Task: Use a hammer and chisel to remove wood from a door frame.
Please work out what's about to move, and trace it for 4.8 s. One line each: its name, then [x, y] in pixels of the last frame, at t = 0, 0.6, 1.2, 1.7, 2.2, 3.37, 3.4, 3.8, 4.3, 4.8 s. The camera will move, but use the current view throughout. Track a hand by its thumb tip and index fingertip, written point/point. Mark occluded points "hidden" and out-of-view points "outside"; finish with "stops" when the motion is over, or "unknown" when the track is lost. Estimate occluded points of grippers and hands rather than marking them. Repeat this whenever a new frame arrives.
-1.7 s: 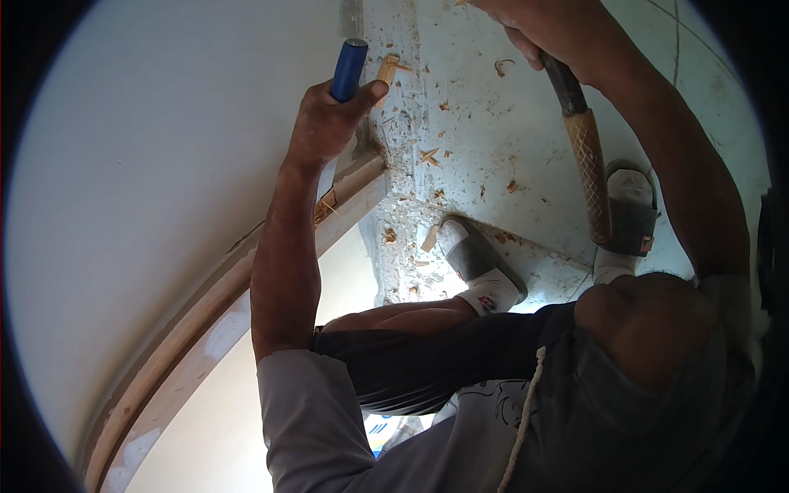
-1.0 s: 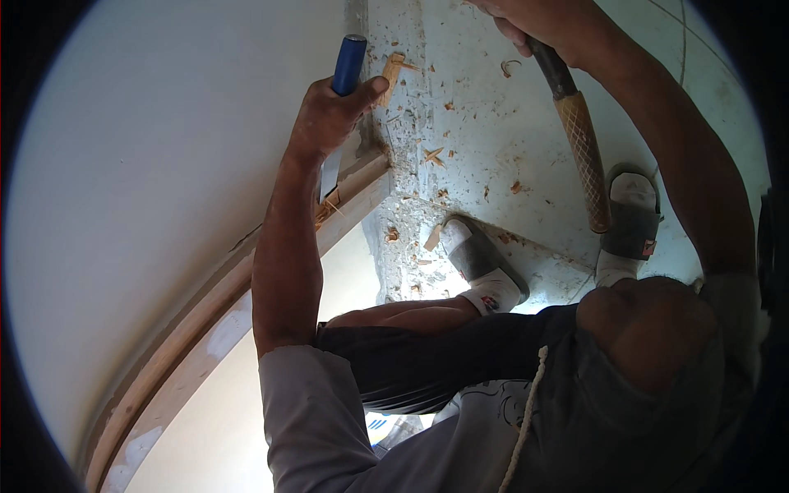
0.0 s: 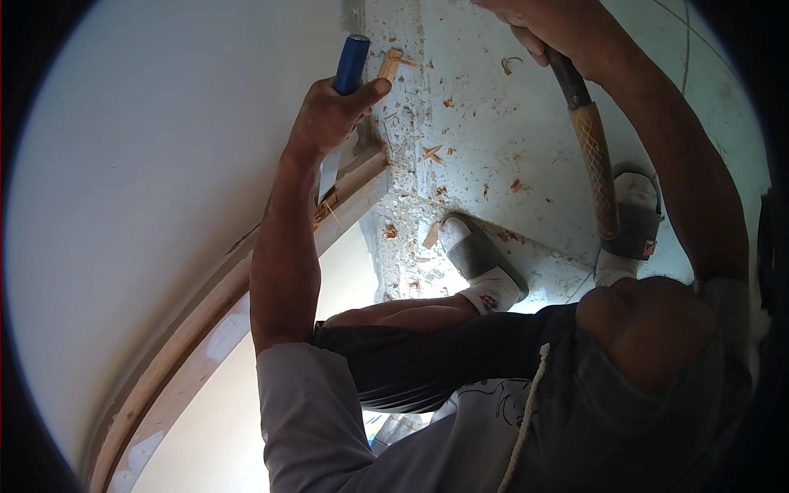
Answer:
blue-handled chisel: [341, 106] [339, 112] [357, 118] [325, 121] [345, 121] [334, 124] [338, 119] [347, 112] [333, 119] [374, 128]
claw hammer with wrapped handle: [566, 74] [532, 56] [570, 88] [560, 107] [574, 114] [553, 96] [564, 95] [563, 86] [526, 66] [560, 102]
left hand: [388, 84]/[358, 109] [383, 91]/[355, 113] [404, 106]/[371, 129] [368, 86]/[346, 127] [398, 104]/[363, 130] [386, 100]/[359, 124] [383, 101]/[356, 124] [392, 92]/[362, 118] [380, 96]/[353, 121] [423, 121]/[391, 140]
right hand: [479, 15]/[502, 18] [476, 42]/[497, 41] [506, 16]/[527, 19] [509, 68]/[525, 71] [528, 60]/[547, 64] [489, 53]/[507, 57] [492, 41]/[511, 49] [509, 18]/[522, 23] [479, 58]/[481, 42] [515, 78]/[523, 77]

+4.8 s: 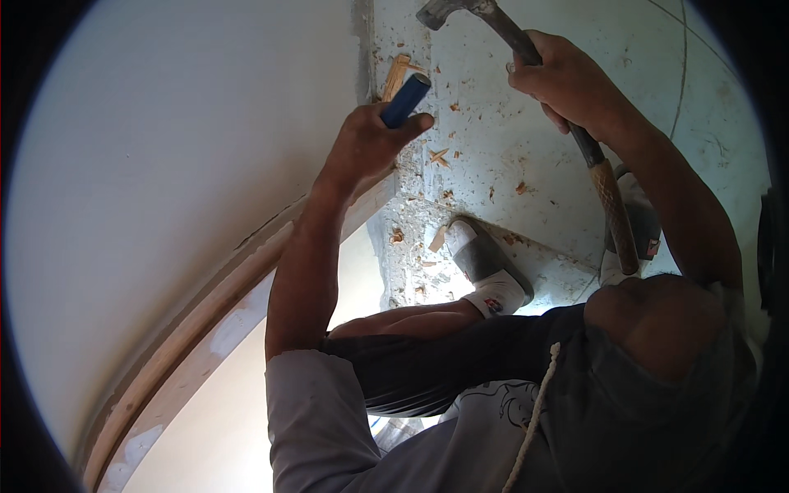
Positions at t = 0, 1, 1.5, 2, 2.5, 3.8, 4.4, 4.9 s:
blue-handled chisel: [382, 128] [303, 121] [310, 120] [330, 118] [326, 119] [329, 117] [334, 107] [345, 103]
claw hammer with wrapped handle: [563, 102] [574, 120] [575, 117] [591, 127] [552, 110] [532, 90] [561, 107] [571, 105]
left hand: [430, 122]/[399, 140] [345, 73]/[332, 118] [354, 76]/[337, 118] [383, 85]/[354, 117] [376, 84]/[346, 114] [375, 87]/[347, 118] [382, 74]/[355, 105] [395, 81]/[364, 108]
right hand: [520, 79]/[528, 78] [537, 94]/[550, 95] [538, 88]/[550, 90] [528, 55]/[545, 56] [509, 78]/[516, 78] [478, 62]/[491, 63] [510, 79]/[528, 80] [514, 47]/[532, 50]

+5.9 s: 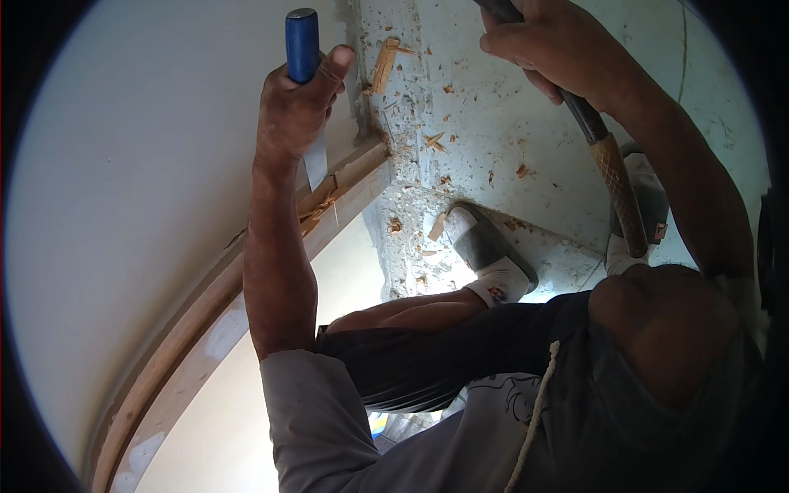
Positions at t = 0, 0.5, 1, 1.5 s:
blue-handled chisel: [306, 92] [331, 106] [330, 97] [317, 101]
claw hammer with wrapped handle: [558, 76] [575, 94] [565, 68] [579, 77]
left hand: [350, 47]/[330, 88] [385, 80]/[351, 110] [385, 66]/[353, 98] [372, 67]/[343, 101]
right hand: [498, 40]/[520, 39] [506, 32]/[530, 37] [502, 29]/[511, 29] [505, 22]/[529, 25]

